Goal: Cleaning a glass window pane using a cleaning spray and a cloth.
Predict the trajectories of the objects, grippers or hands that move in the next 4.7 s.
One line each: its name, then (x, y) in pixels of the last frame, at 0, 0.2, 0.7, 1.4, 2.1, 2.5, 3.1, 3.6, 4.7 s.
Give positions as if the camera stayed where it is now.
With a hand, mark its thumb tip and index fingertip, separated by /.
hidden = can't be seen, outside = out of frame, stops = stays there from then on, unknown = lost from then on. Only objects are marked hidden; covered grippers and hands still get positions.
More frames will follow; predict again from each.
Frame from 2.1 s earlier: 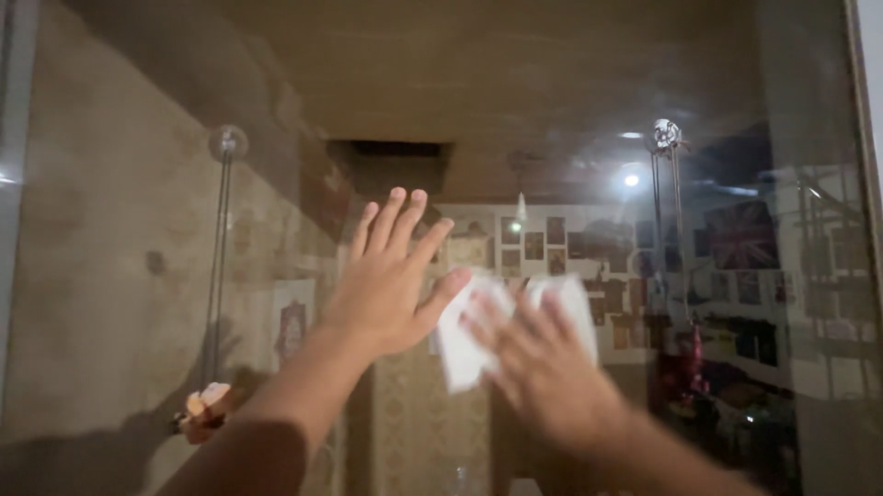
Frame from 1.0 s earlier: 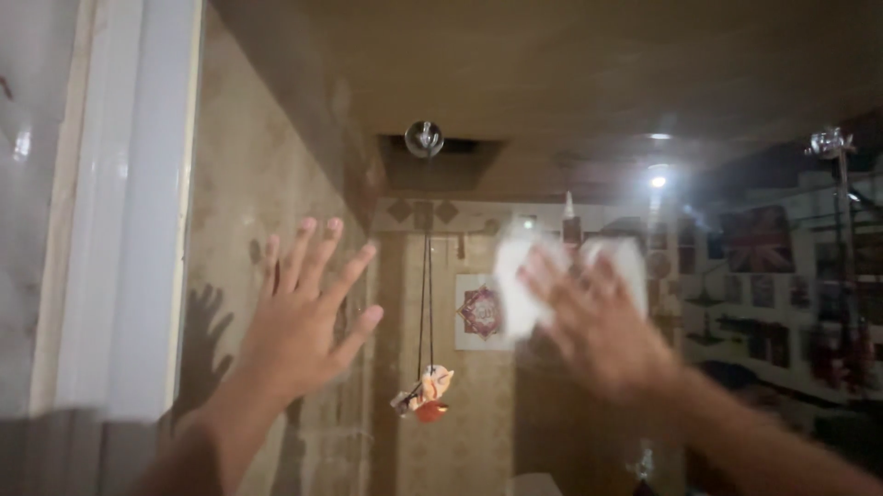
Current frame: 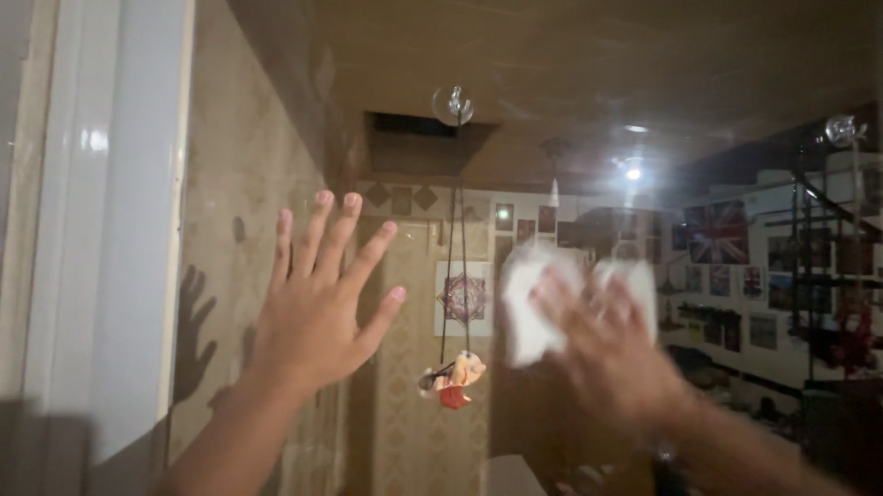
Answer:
white folded cloth: (574, 303) (668, 195) (689, 195) (587, 272) (559, 286) (567, 172) (563, 298) (568, 186) (696, 200)
right hand: (550, 355)/(534, 293) (623, 226)/(647, 174) (654, 212)/(688, 169) (556, 321)/(557, 252) (534, 322)/(543, 260) (536, 212)/(540, 152) (542, 361)/(526, 297) (532, 235)/(540, 172) (664, 234)/(680, 182)

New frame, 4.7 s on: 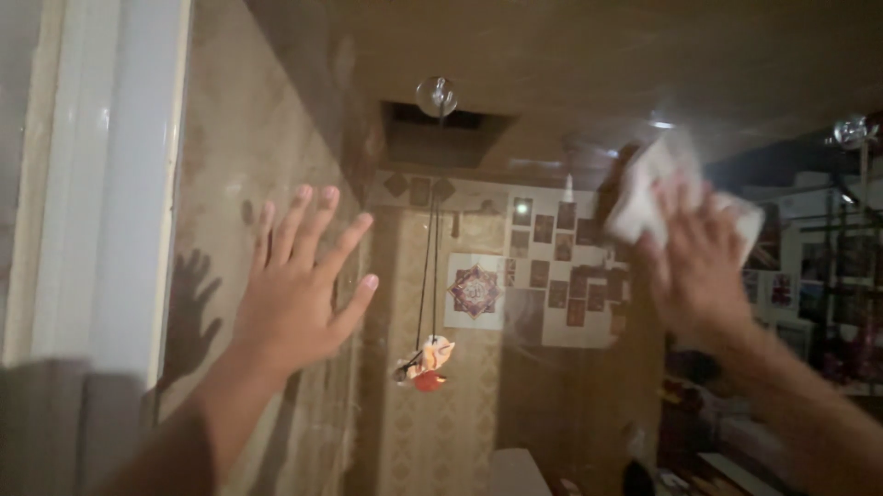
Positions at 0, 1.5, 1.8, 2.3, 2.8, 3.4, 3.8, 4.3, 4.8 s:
white folded cloth: (679, 204) (713, 309) (769, 179) (789, 170) (783, 221) (755, 208) (610, 270) (508, 447) (352, 484)
left hand: (370, 279)/(364, 215) (597, 293)/(595, 232) (601, 295)/(598, 232) (601, 296)/(596, 233) (596, 297)/(599, 233) (585, 291)/(569, 238) (381, 370)/(373, 311) (154, 445)/(146, 387) (93, 435)/(89, 363)
right hand: (644, 236)/(665, 184) (685, 350)/(688, 289) (726, 211)/(743, 156) (739, 209)/(756, 154) (745, 255)/(762, 201) (701, 228)/(739, 182) (556, 299)/(588, 245) (453, 450)/(509, 414) (288, 485)/(356, 447)

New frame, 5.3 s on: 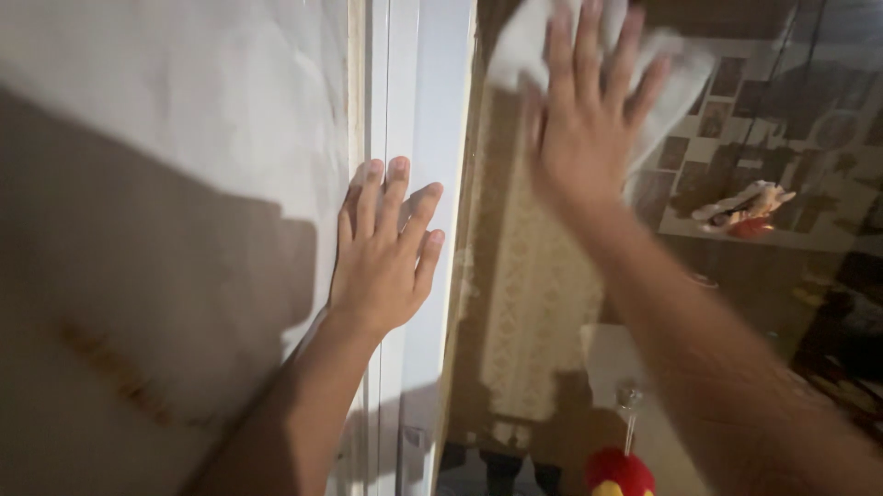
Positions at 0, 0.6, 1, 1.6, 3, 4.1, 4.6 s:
white folded cloth: (596, 72) (537, 296) (617, 1) outside (577, 74) (479, 290) (483, 255)
left hand: (436, 234)/(434, 187) (466, 256)/(435, 187) (468, 264)/(435, 184) (477, 279)/(436, 184) (476, 273)/(440, 189) (462, 209)/(418, 131) (459, 195)/(415, 116)
right hand: (528, 76)/(567, 12) (511, 347)/(478, 287) (539, 32)/outside (534, 83)/outside (519, 132)/(523, 52) (427, 329)/(423, 273) (425, 295)/(418, 230)

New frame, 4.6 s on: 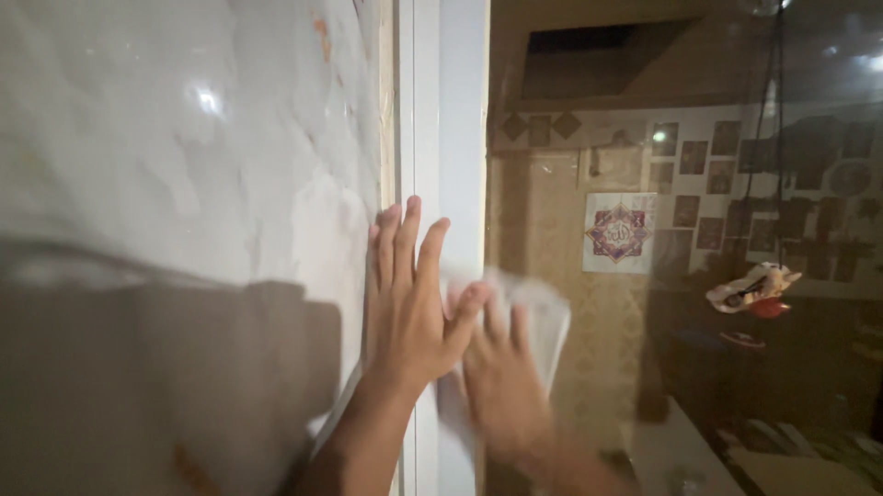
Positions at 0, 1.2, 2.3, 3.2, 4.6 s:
white folded cloth: (508, 333) (517, 255) (596, 137) (597, 217) (774, 410)
left hand: (482, 285)/(439, 220) (483, 283)/(447, 213) (485, 285)/(446, 227) (488, 287)/(448, 228) (620, 280)/(567, 217)
right hand: (455, 376)/(444, 313) (458, 288)/(457, 226) (548, 203)/(538, 133) (578, 259)/(553, 193) (781, 468)/(728, 398)

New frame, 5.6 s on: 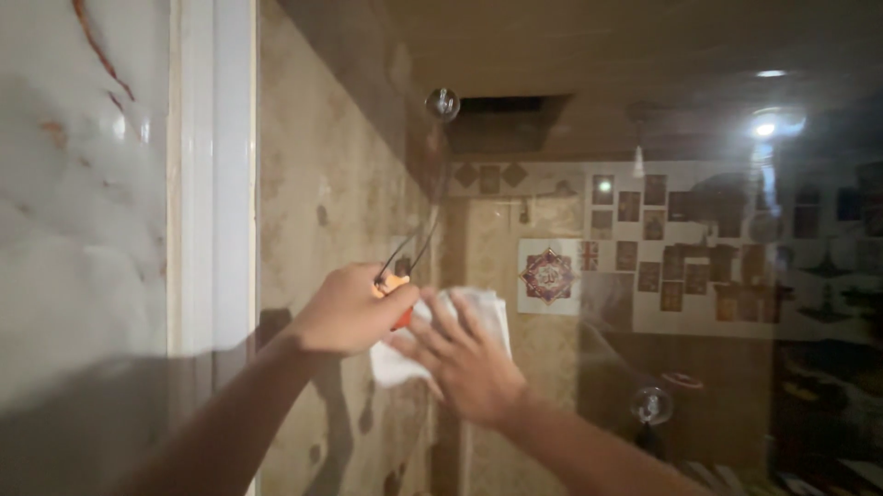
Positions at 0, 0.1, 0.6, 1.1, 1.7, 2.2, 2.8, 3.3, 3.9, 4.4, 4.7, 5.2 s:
white folded cloth: (441, 335) (453, 295) (601, 208) (543, 277) (538, 283) (523, 329) (570, 288) (622, 246) (723, 179) (761, 158) (711, 213) (689, 232)
orange figurine ornament on a black cord: (393, 295) (388, 283) (370, 279) (398, 313) (414, 317) (411, 317) (426, 319) (431, 324) (467, 331) hidden hidden hidden
left hand: (410, 290)/(402, 303) (409, 273)/(403, 283) (390, 270)/(382, 296) (415, 312)/(410, 323) (434, 316)/(420, 321) (430, 317)/(420, 322) (445, 318)/(429, 325) (456, 320)/(424, 318) (534, 252)/(477, 189) (660, 212)/(636, 135) (653, 192)/(627, 125) (651, 193)/(624, 130)
right hand: (429, 383)/(393, 333) (438, 342)/(406, 292) (540, 226)/(556, 173) (523, 327)/(490, 264) (537, 331)/(509, 285) (519, 378)/(482, 322) (537, 342)/(515, 278) (587, 297)/(570, 241) (665, 229)/(665, 171) (689, 210)/(693, 154) (669, 282)/(643, 222) (682, 284)/(634, 225)

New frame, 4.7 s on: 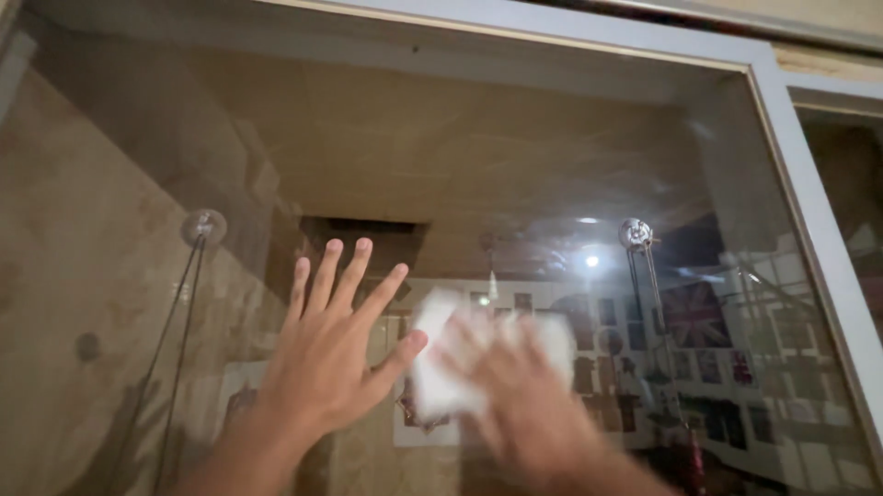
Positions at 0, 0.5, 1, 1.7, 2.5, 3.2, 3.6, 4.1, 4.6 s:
white folded cloth: (490, 358) (480, 377) (435, 353) (487, 241) (465, 200) (497, 233) (592, 143) (741, 257) (690, 325)
left hand: (421, 338)/(396, 262) (419, 338)/(397, 267) (394, 305)/(372, 239) (378, 259)/(358, 203) (267, 213)/(261, 171) (435, 245)/(423, 190) (527, 240)/(522, 182) (592, 270)/(583, 220) (614, 303)/(601, 248)
right hand: (459, 442)/(418, 371) (480, 440)/(421, 371) (427, 370)/(423, 308) (451, 274)/(472, 214) (428, 213)/(455, 170) (470, 270)/(465, 220) (564, 157)/(575, 120) (709, 261)/(732, 231) (667, 340)/(678, 297)

